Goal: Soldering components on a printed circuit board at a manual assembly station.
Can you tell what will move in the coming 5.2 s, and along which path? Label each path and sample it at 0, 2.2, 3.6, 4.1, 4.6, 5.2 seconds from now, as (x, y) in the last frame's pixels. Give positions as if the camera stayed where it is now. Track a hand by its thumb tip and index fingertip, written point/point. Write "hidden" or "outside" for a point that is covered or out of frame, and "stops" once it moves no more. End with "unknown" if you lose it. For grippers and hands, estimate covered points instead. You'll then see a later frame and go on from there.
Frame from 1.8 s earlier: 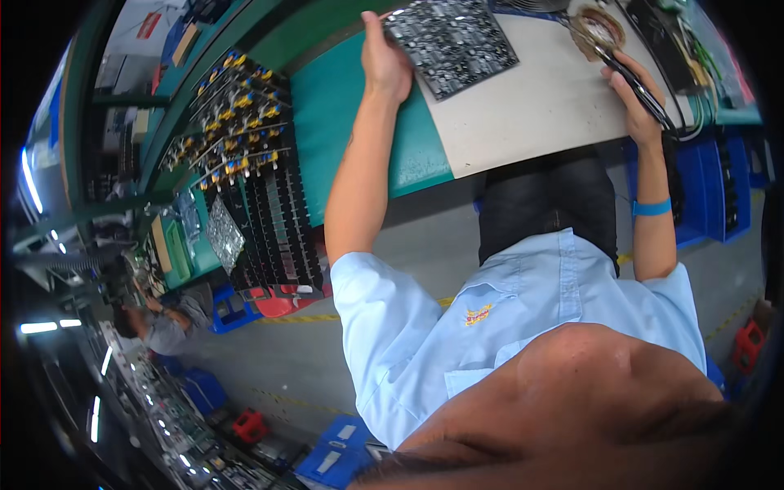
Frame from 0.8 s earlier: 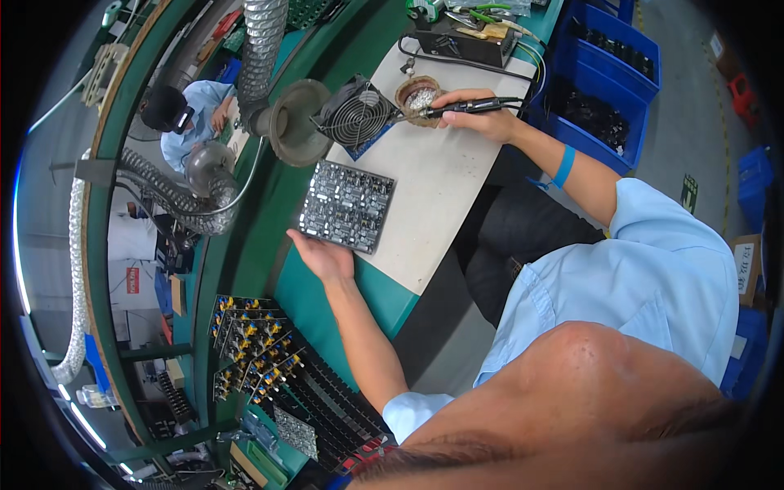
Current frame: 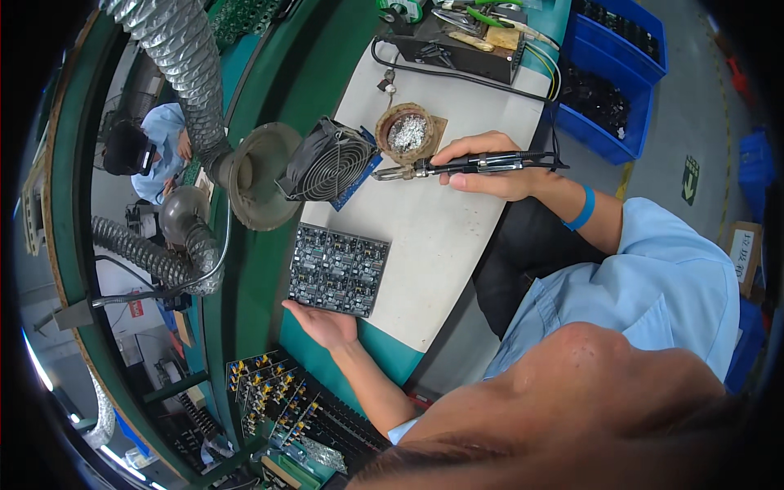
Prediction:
black soldering iron: (463, 164) (451, 152) (457, 153) (454, 153) (455, 153) (462, 154)
right hand: (458, 183)/(437, 167) (454, 165)/(433, 147) (458, 166)/(437, 147) (458, 165)/(437, 146) (458, 164)/(437, 145) (458, 173)/(437, 154)

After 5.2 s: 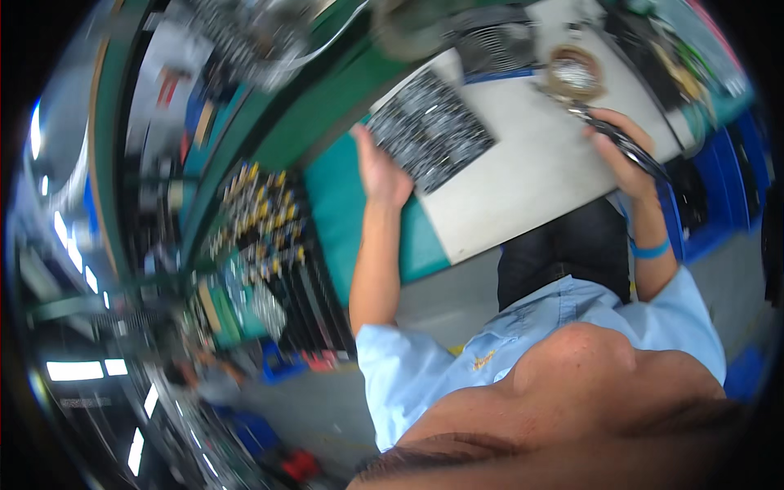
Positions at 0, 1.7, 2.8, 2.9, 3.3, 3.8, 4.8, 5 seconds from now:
black circuit board panel: (430, 130) hidden (422, 134) (421, 138) (429, 129) (429, 131) (419, 136) (416, 138)
black soldering iron: (609, 130) (599, 125) (600, 131) (597, 134) (599, 125) (595, 126) (599, 134) (590, 129)
right hand: (595, 140)/(589, 113) (595, 138)/(588, 110) (588, 141)/(583, 117) (587, 145)/(582, 120) (594, 138)/(587, 109) (593, 140)/(586, 113) (586, 143)/(581, 119) (578, 141)/(572, 114)

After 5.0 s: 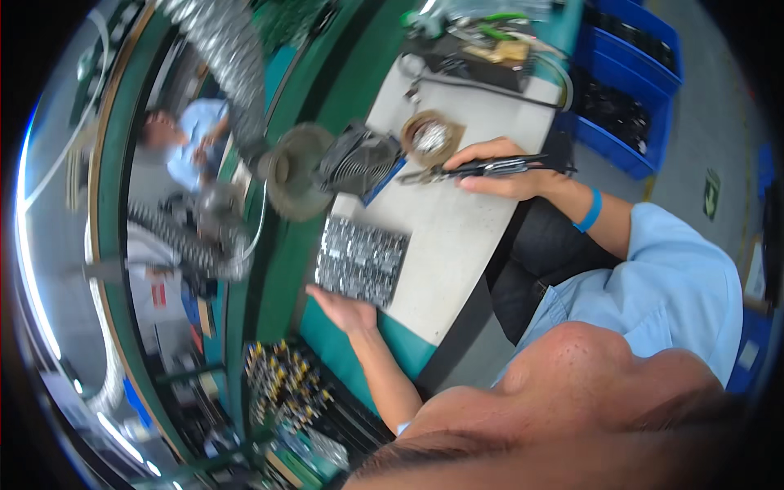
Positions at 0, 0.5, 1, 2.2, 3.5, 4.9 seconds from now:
black soldering iron: (472, 169) (476, 159) hidden (474, 148) (477, 165) (456, 175)
right hand: (469, 187)/(450, 170) (482, 175)/(462, 156) unknown

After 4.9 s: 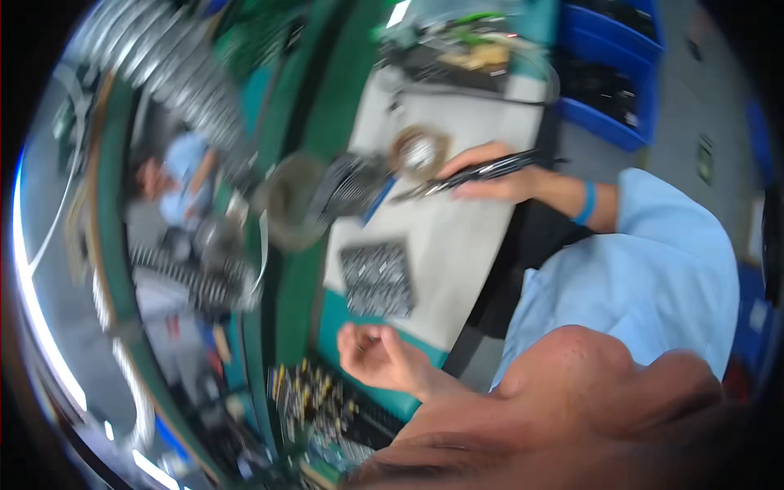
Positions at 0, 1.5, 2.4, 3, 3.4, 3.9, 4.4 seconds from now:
black circuit board panel: (377, 279) (377, 279) (390, 257) (393, 255) (392, 258) (392, 254) (388, 242)
black soldering iron: (466, 175) (484, 161) (490, 144) (505, 141) (502, 129) (476, 193) (484, 168)
left hand: (387, 321)/(351, 323) (395, 353)/(377, 316) (359, 276)/(348, 273) (350, 263)/(344, 256) (349, 265)/(344, 256) (347, 264)/(345, 252) (349, 256)/(352, 247)
right hand: (467, 196)/(447, 178) (494, 169)/(472, 150) (491, 153)/(471, 132) (492, 150)/(479, 126) (496, 138)/(485, 115) (489, 209)/(463, 192) (488, 183)/(469, 165)

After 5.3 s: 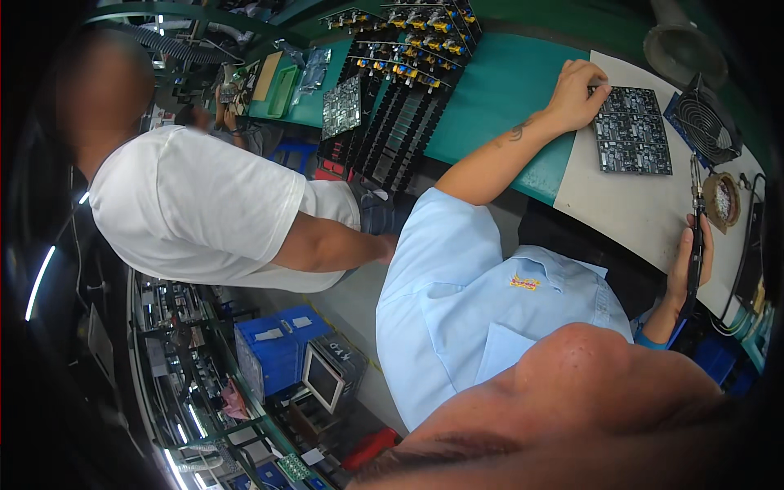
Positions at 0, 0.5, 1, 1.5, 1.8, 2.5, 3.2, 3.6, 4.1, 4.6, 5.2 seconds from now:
black soldering iron: (697, 233) (687, 233) (688, 210) (686, 217) (683, 227) (688, 227) (689, 238) (693, 227) (690, 146) (681, 134) (703, 208)
left hand: (604, 92)/(604, 79) (575, 69)/(575, 57) (571, 48)/(564, 61) (656, 89)/(640, 88) (700, 150)/(686, 138) (616, 80)/(591, 84) (578, 57)/(561, 81) (514, 136)/(509, 136) (512, 122)/(504, 146) (517, 115)/(509, 136) (516, 124)/(509, 146)
right hand: (688, 234)/(700, 217) (677, 216)/(689, 200) (679, 197)/(690, 186) (685, 197)/(698, 188) (683, 198)/(694, 189) (682, 207)/(694, 196) (680, 226)/(694, 210) (682, 229)/(694, 210) (678, 195)/(681, 177) (666, 192)/(670, 176) (694, 208)/(702, 192)

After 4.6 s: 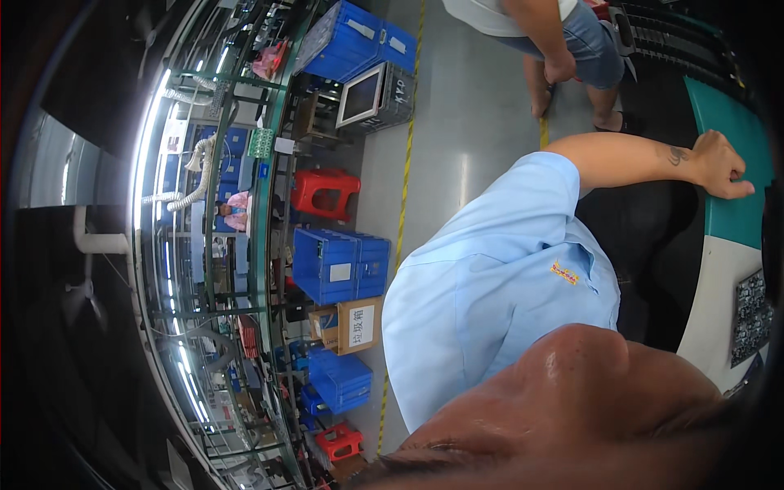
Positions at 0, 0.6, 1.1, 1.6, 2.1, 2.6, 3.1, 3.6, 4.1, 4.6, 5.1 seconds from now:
black soldering iron: hidden (694, 417) (685, 413) (682, 404) (668, 425) (672, 423) (678, 412) (685, 410) (677, 415) (679, 403) (681, 413)
left hand: (742, 183)/(725, 176) (741, 184)/(724, 178) (737, 182)/(718, 174) (767, 248)/(765, 234) unknown
right hand: (710, 369)/(719, 371) (697, 405)/(703, 412) (690, 398)/(699, 405) (687, 389)/(698, 402) (668, 411)/(674, 422) (665, 413)/(673, 423) (680, 402)/(689, 415) (686, 396)/(697, 412) (684, 396)/(694, 414) (691, 383)/(702, 399) (681, 399)/(690, 408)

